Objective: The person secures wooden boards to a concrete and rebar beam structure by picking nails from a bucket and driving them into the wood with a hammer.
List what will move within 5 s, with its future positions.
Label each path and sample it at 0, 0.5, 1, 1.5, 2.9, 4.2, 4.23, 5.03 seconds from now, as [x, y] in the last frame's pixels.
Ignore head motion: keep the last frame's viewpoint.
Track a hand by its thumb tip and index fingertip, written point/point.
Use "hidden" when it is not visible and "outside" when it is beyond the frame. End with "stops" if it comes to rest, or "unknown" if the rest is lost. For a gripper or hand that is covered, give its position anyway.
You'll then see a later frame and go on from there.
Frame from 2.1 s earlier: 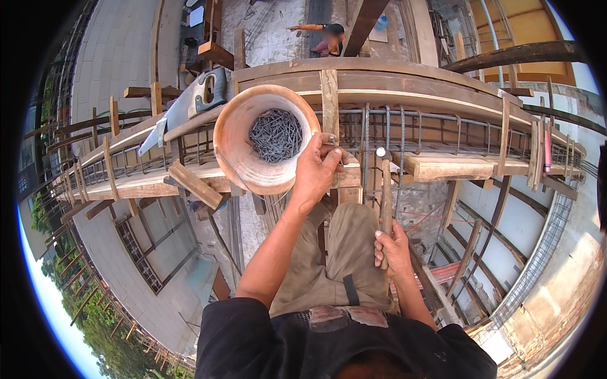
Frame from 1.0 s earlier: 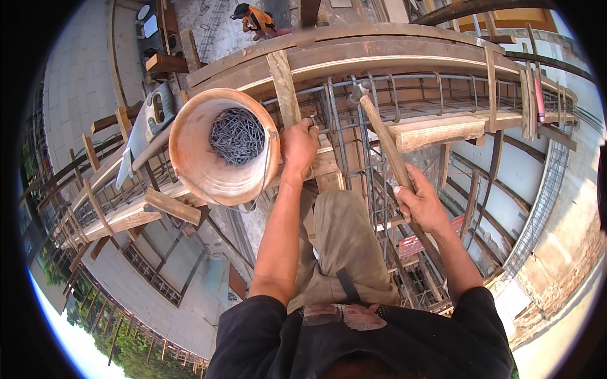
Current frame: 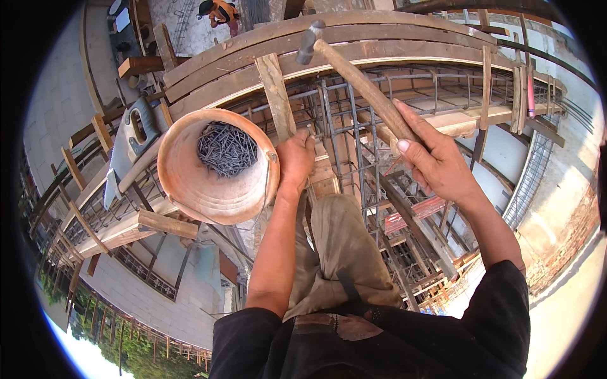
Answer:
hammer with wooden handle: [362, 87] [357, 68] [395, 45] [366, 112] [389, 31] [346, 41] [361, 14] [339, 60]
left hand: [313, 138]/[307, 133] [315, 140]/[309, 136] [314, 139]/[310, 139] [315, 151]/[312, 142] [308, 155]/[293, 152] [323, 149]/[317, 146] [323, 150]/[317, 147] [305, 152]/[290, 145]
right hand: [399, 150]/[394, 116] [393, 133]/[386, 101] [408, 108]/[402, 72] [391, 173]/[381, 143] [400, 94]/[394, 79] [368, 81]/[368, 82] [373, 69]/[372, 68] [369, 107]/[367, 102]

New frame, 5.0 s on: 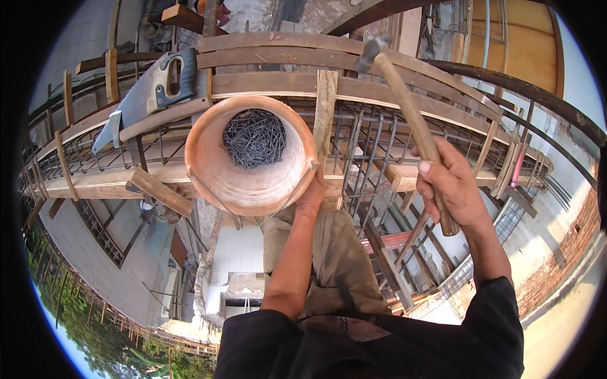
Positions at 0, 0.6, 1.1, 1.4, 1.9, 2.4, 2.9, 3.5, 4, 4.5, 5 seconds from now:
hammer with wooden handle: [412, 116] [495, 79] [508, 69] [386, 163] [381, 154] [389, 155] [387, 200] [361, 231] [358, 227] [365, 228] [367, 226]
left hand: [319, 166]/[306, 155] [315, 166]/[305, 159] [316, 164]/[307, 158] [319, 162]/[308, 155] [319, 165]/[309, 157] [321, 167]/[308, 158] [324, 191]/[300, 162] [314, 197]/[294, 160] [309, 192]/[291, 154] stops
right hand: [424, 161]/[417, 154] [471, 120]/[459, 112] [474, 107]/[461, 104] [393, 186]/[395, 186] [394, 177]/[395, 177] [397, 181]/[399, 184] [380, 233]/[383, 229] [358, 245]/[354, 246] [353, 241]/[349, 240] [361, 239]/[357, 238] [362, 237]/[357, 236]

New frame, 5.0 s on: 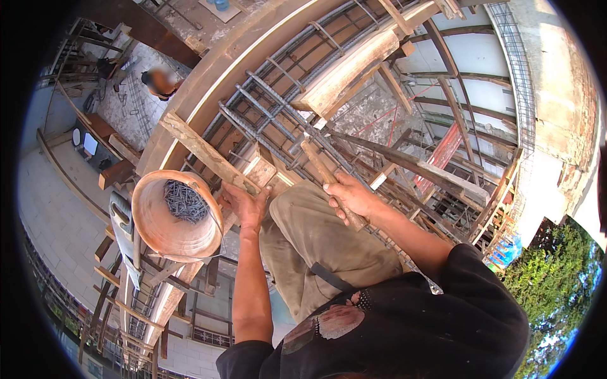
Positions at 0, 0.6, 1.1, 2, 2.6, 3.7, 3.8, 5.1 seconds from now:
hammer with wooden handle: [323, 172] [327, 173] [294, 141] [241, 147] [232, 137] [158, 69] [116, 14] [165, 74]
left hand: [267, 191]/[224, 182] [268, 192]/[223, 182] [273, 190]/[228, 181] [285, 187]/[241, 179] [279, 179]/[238, 172] [287, 188]/[246, 180] stops
right hand: [325, 188]/[327, 189] [338, 195]/[334, 186] [320, 185]/[316, 157] [259, 150]/[256, 129] [246, 137]/[257, 126] [177, 96]/[195, 87] [156, 75]/[173, 66] [184, 88]/[202, 81]

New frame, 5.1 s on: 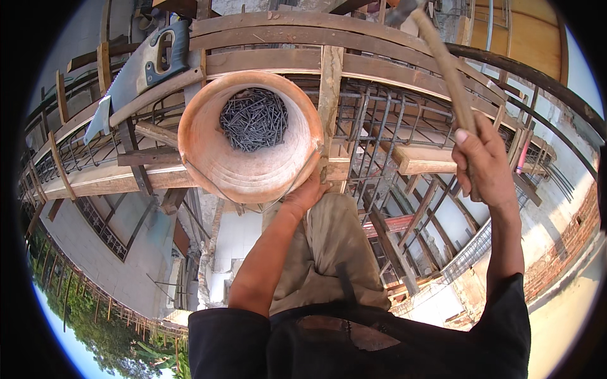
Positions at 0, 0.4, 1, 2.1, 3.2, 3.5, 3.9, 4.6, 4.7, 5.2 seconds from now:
hammer with wooden handle: [452, 83] [403, 118] [541, 81] [439, 113] [404, 157] [499, 121] [577, 129] [393, 163] [418, 157] [382, 210]
left hand: [331, 186]/[311, 149] [332, 186]/[311, 148] [331, 187]/[309, 150] [334, 186]/[313, 149] [332, 185]/[312, 149] [333, 189]/[312, 153] [333, 187]/[311, 152] [328, 183]/[306, 146] [328, 184]/[307, 146] [317, 181]/[298, 139]
right hand: [463, 137]/[456, 132] [429, 163]/[428, 164] [506, 120]/[494, 113] [451, 167]/[445, 169] [426, 187]/[427, 189] [459, 165]/[455, 158] [517, 137]/[507, 133] [402, 207]/[404, 205] [408, 210]/[410, 203] [366, 216]/[368, 213]

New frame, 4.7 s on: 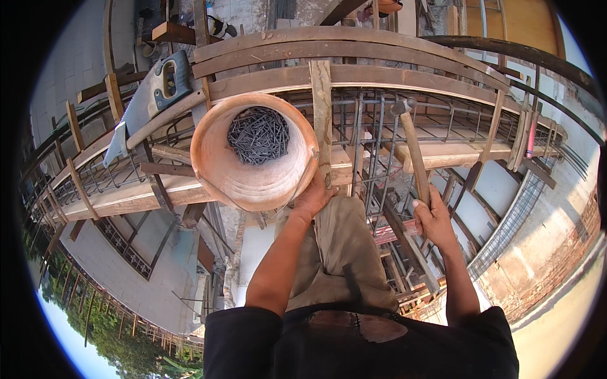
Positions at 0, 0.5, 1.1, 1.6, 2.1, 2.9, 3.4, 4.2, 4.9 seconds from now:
hammer with wooden handle: [414, 152] [394, 209] [380, 200] [379, 197] [378, 193] [378, 192] [379, 196] [385, 199] [339, 293]
left hand: [336, 189]/[311, 155] [324, 187]/[301, 150] [305, 177]/[286, 145] [297, 173]/[277, 141] [300, 170]/[279, 136] [300, 168]/[278, 134] [296, 170]/[281, 136] [305, 173]/[291, 140] [311, 166]/[293, 136]
right hand: [411, 203]/[413, 197] [379, 216]/[381, 213] [369, 208]/[365, 209] [366, 206]/[360, 206] [364, 204]/[361, 205] [365, 203]/[362, 202] [365, 207]/[360, 206] [370, 207]/[365, 209] [326, 292]/[326, 293]

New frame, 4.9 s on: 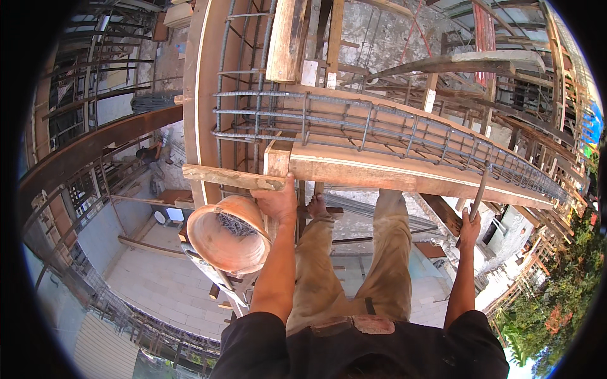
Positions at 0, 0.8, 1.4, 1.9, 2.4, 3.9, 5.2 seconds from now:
hammer with wooden handle: [480, 191] [471, 192] [472, 193] [467, 191] [464, 192] [479, 223] [485, 213]
left hand: [287, 176]/[251, 190] [298, 188]/[263, 189] [233, 214]/[233, 209] [224, 215]/[222, 210] [308, 232]/[309, 225] [282, 203]/[282, 197] [283, 200]/[285, 195]
right hand: [464, 208]/[471, 204] [449, 208]/[453, 206] [450, 211]/[454, 207] [449, 210]/[454, 210] [445, 214]/[458, 209] [450, 228]/[458, 220] [453, 221]/[459, 216]

